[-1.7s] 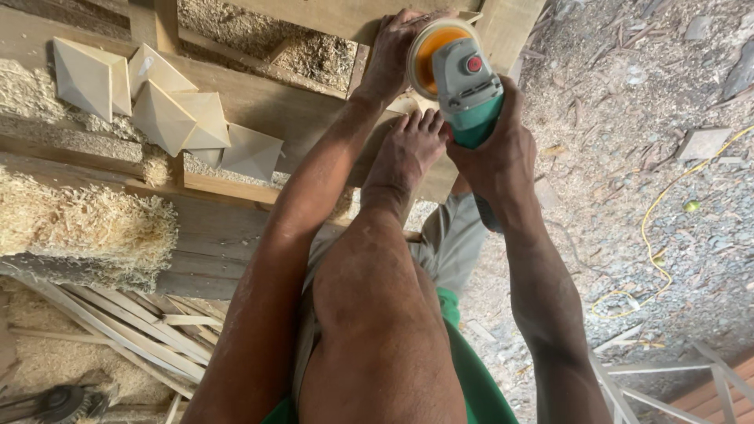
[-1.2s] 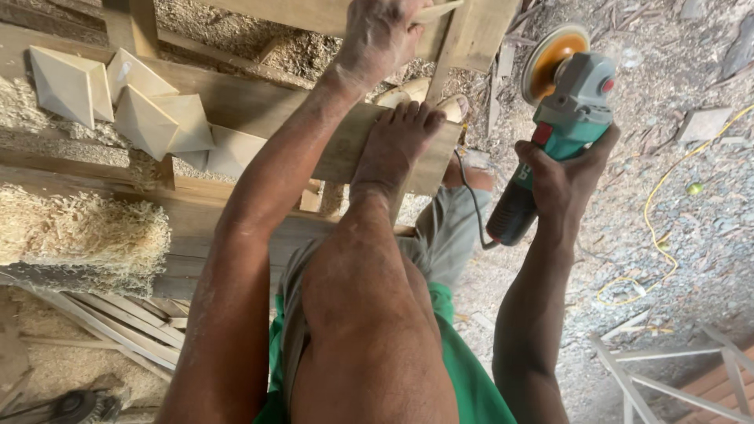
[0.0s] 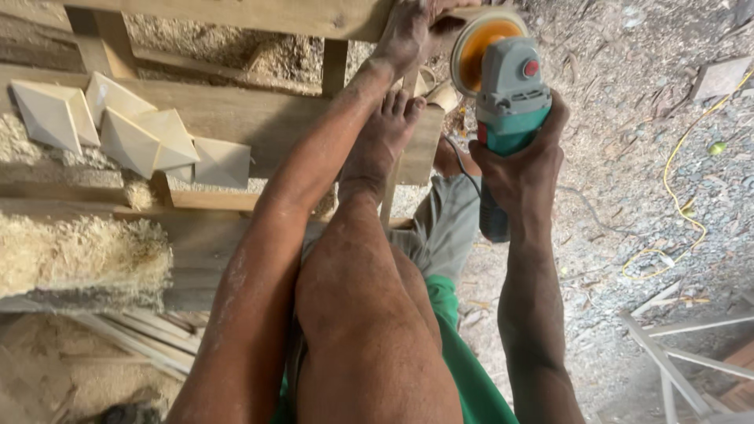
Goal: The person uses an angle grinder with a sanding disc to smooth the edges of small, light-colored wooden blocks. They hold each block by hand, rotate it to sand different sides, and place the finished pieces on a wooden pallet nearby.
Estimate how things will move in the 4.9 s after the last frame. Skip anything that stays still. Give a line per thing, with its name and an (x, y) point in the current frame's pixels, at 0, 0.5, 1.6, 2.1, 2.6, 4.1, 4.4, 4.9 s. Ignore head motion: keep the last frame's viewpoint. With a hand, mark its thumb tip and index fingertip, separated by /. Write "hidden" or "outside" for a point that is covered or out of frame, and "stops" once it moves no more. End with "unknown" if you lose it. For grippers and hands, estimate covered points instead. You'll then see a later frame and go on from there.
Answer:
teal and grey angle grinder: (510, 118) (514, 117) (537, 115) (510, 107) (573, 148) (527, 106) (507, 104) (545, 111)
left hand: (459, 20)/(468, 5) (461, 39)/(465, 18) (465, 42)/(470, 20) (463, 37)/(473, 18) (472, 35)/(491, 4) (466, 29)/(473, 12) stops
right hand: (473, 139)/(541, 86) (478, 142)/(543, 89) (498, 136)/(561, 95) (477, 132)/(542, 82) (533, 157)/(596, 136) (491, 128)/(557, 79) (474, 128)/(537, 81) (508, 130)/(574, 92)

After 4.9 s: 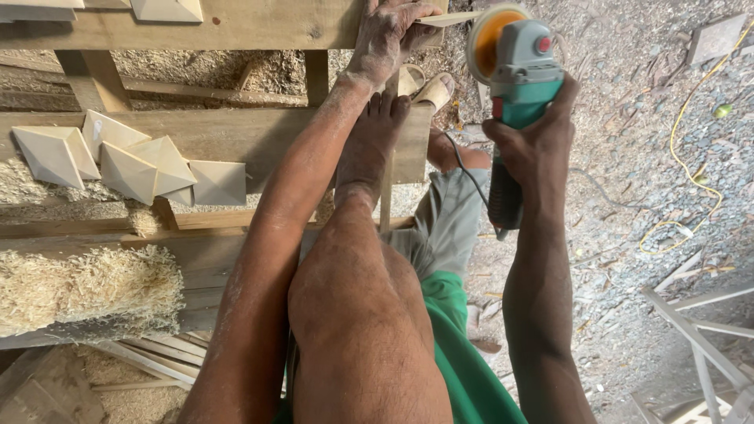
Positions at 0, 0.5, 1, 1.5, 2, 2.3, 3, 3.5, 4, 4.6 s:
teal and grey angle grinder: (522, 100) (551, 119) (502, 108) (482, 98) (522, 98) (473, 91) (551, 127) (533, 139) (500, 155) (509, 163)
pale pyramid-shaped wooden block: (448, 18) (466, 3) (446, 21) (425, 20) (450, 20) (396, 11) outside outside hidden hidden
pale pyramid-shaped wooden block: (218, 183) (218, 183) (218, 183) (218, 183) (218, 183) (218, 183) (218, 183) (218, 183) (218, 183) (217, 162)
left hand: (436, 28)/(439, 12) (452, 15)/outside (439, 36)/(446, 11) (434, 30)/(441, 13) (441, 37)/(447, 13) (428, 21)/(436, 3) (247, 11)/outside outside (185, 171)/(135, 145) (239, 191)/(197, 133)
right hand: (487, 123)/(549, 78) (511, 137)/(578, 105) (468, 137)/(528, 79) (454, 124)/(507, 66) (485, 123)/(545, 78) (449, 121)/(501, 66) (530, 134)/(562, 97) (530, 140)/(516, 121) (358, 121)/(365, 82) (436, 125)/(443, 106)

